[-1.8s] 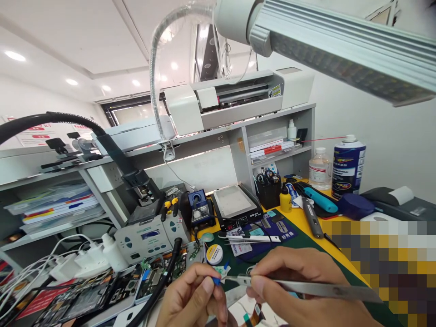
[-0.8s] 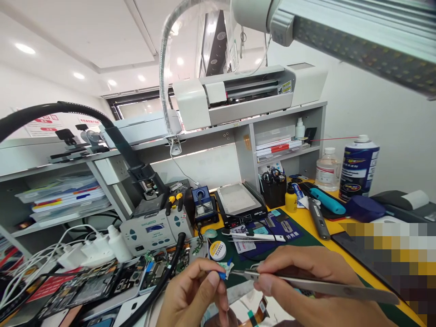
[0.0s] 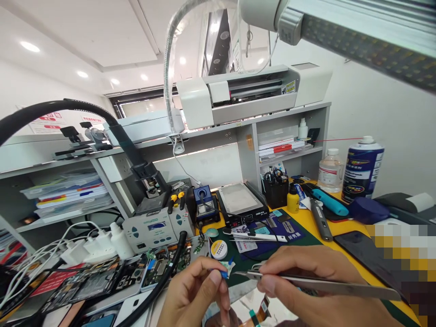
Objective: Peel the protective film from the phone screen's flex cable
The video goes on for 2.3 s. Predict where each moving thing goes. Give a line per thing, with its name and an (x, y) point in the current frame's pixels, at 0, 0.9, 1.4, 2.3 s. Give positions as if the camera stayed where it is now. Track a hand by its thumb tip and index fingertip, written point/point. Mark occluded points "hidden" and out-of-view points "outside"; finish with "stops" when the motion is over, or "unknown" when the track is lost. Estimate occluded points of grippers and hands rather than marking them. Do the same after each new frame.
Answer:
metal tweezers: (317, 285) (302, 255) (290, 255) (277, 256)
small protective film with blue tab: (226, 272) (217, 277) (218, 275) (220, 271)
left hand: (221, 268)/(227, 275) (222, 276)/(224, 278) (211, 305)/(222, 305) (219, 269)/(221, 278)
right hand: (257, 269)/(254, 272) (265, 261)/(266, 265) (259, 262)/(260, 267) (253, 260)/(255, 266)

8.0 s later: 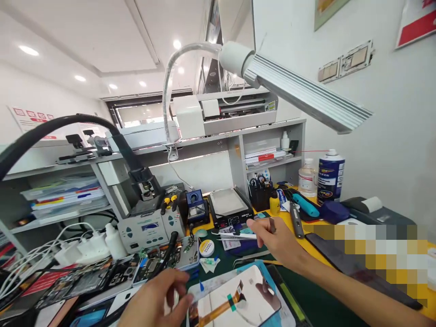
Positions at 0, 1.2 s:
metal tweezers: (271, 224) (241, 294)
phone screen with orange flex cable: (233, 302) (233, 316)
right hand: (245, 221)/(253, 239) (244, 290)/(246, 296)

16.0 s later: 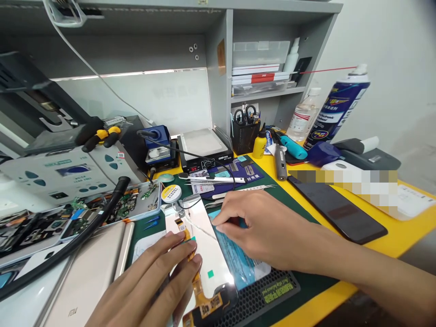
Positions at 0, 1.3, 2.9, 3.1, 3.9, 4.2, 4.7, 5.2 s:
phone screen with orange flex cable: hidden (201, 257) (192, 265) (191, 265) (185, 268) (186, 268) (183, 269) (181, 268)

